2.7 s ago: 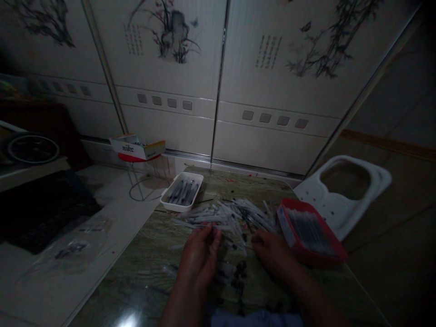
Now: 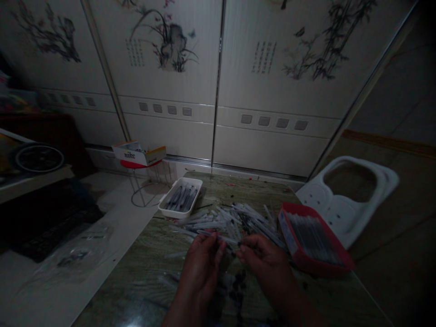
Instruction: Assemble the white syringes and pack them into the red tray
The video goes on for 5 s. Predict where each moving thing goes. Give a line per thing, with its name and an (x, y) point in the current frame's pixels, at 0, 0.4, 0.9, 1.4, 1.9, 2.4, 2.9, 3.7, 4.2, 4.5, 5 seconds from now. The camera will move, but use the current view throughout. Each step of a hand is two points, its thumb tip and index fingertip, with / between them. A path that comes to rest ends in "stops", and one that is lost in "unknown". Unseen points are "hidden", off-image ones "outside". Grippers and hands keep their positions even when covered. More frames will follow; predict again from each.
right hand: (242, 248)/(240, 250) (242, 247)/(240, 250) (242, 246)/(240, 247) (246, 241)/(245, 259) (247, 239)/(246, 259) (245, 241)/(245, 256) (245, 244)/(246, 259) (244, 246)/(244, 257) (243, 246)/(244, 256) (246, 242)/(246, 262) (247, 244)/(248, 260)

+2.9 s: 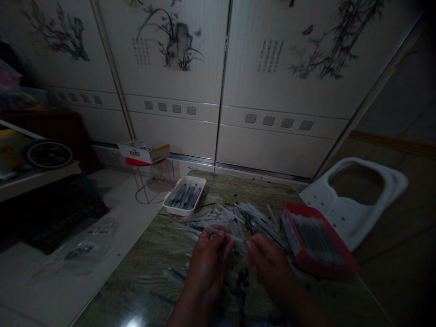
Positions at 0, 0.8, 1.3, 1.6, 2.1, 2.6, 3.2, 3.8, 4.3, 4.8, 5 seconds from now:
translucent white syringe-like barrel: (225, 234) (226, 235) (226, 235) (227, 233) (227, 236) (231, 234) (234, 235) (222, 223) (233, 228) (248, 240) (250, 242)
left hand: (225, 232)/(220, 230) (225, 232)/(219, 230) (224, 232)/(219, 229) (226, 230)/(221, 228) (227, 230)/(224, 233) (230, 231)/(228, 229) (230, 230)/(231, 232) (227, 226)/(229, 223) (235, 235)/(233, 226) (244, 248)/(245, 240) (245, 251)/(248, 243)
right hand: (249, 242)/(250, 257) (248, 245)/(248, 255) (247, 244)/(248, 254) (250, 241)/(250, 260) (252, 242)/(252, 258) (255, 236)/(254, 254) (260, 233)/(255, 250) (252, 258)/(255, 262) (260, 257)/(260, 259) (272, 231)/(268, 230) (273, 231)/(269, 230)

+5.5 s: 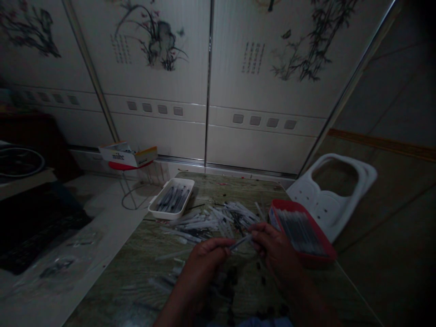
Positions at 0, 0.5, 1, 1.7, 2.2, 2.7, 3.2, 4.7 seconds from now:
translucent white syringe-like barrel: (239, 243) (241, 243) (240, 243) (240, 243) (239, 234) (251, 229) (303, 216) hidden
left hand: (230, 252)/(233, 245) (236, 250)/(236, 246) (235, 250)/(235, 247) (235, 250)/(234, 248) (231, 243)/(231, 243) (236, 238)/(233, 243) (229, 233)/(228, 241) (204, 227)/(204, 232)
right hand: (252, 231)/(250, 231) (249, 231)/(250, 235) (248, 232)/(249, 236) (247, 232)/(249, 237) (253, 228)/(249, 227) (249, 227)/(249, 236) (310, 212)/(309, 213) (284, 264)/(284, 270)

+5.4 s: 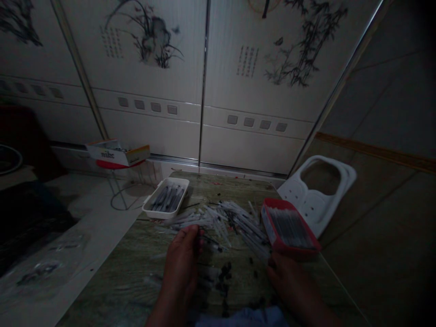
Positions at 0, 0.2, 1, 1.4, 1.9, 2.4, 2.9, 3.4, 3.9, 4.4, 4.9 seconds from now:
translucent barrel with dark tip: (209, 241) (211, 242) hidden hidden (198, 230) hidden hidden hidden hidden hidden hidden
thin dark insert rod: hidden hidden (233, 225) (234, 230) (242, 237) (250, 252) (245, 250) (244, 237) (249, 242) (244, 237) (239, 233)
left hand: (199, 226)/(198, 230) (205, 228)/(205, 232) (206, 226)/(209, 232) (204, 226)/(207, 231) (206, 228)/(206, 221) (205, 239)/(214, 226) (208, 244)/(218, 228) (216, 248)/(227, 232) (215, 245)/(223, 230) stops
right hand: (271, 269)/(271, 274) (268, 265)/(269, 273) (237, 235)/(239, 237) (241, 244)/(241, 245) (253, 248)/(253, 252) (269, 261)/(272, 265) (265, 257)/(268, 261) (255, 237)/(254, 243) (262, 266)/(262, 269) (252, 259)/(254, 263) (246, 247)/(246, 250)

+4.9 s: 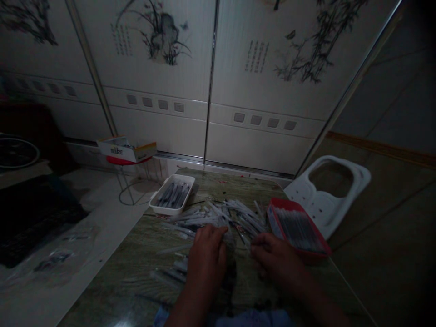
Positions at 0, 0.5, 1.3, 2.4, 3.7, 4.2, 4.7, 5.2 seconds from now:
left hand: (219, 243)/(229, 230) (218, 244)/(228, 230) (220, 245)/(230, 232) (223, 248)/(231, 232) (223, 248)/(232, 237) (225, 248)/(233, 230) (223, 227)/(227, 231) (227, 230)/(227, 231)
right hand: (252, 246)/(252, 249) (247, 236)/(242, 234) (242, 240)/(244, 240) (240, 247)/(237, 245) (244, 243)/(242, 254) (240, 245)/(239, 252) (248, 240)/(241, 245) (249, 238)/(246, 253)

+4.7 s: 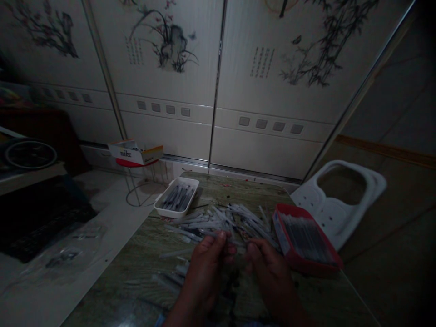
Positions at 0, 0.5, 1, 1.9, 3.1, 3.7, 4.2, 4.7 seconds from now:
translucent barrel with dark tip: (228, 241) (229, 240) (230, 242) (235, 241) (234, 243) (254, 234) (258, 231) (259, 231)
left hand: (226, 232)/(230, 237) (230, 236)/(230, 236) (231, 237)/(232, 238) (232, 237)/(235, 239) (234, 238)/(236, 242) (209, 234)/(210, 232) (214, 251)/(222, 238) (224, 256)/(229, 254)
right hand: (252, 248)/(245, 252) (253, 245)/(250, 260) (254, 247)/(252, 262) (257, 243)/(255, 261) (259, 242)/(256, 262) (268, 239)/(265, 248) (273, 236)/(270, 246) (276, 234)/(273, 247)

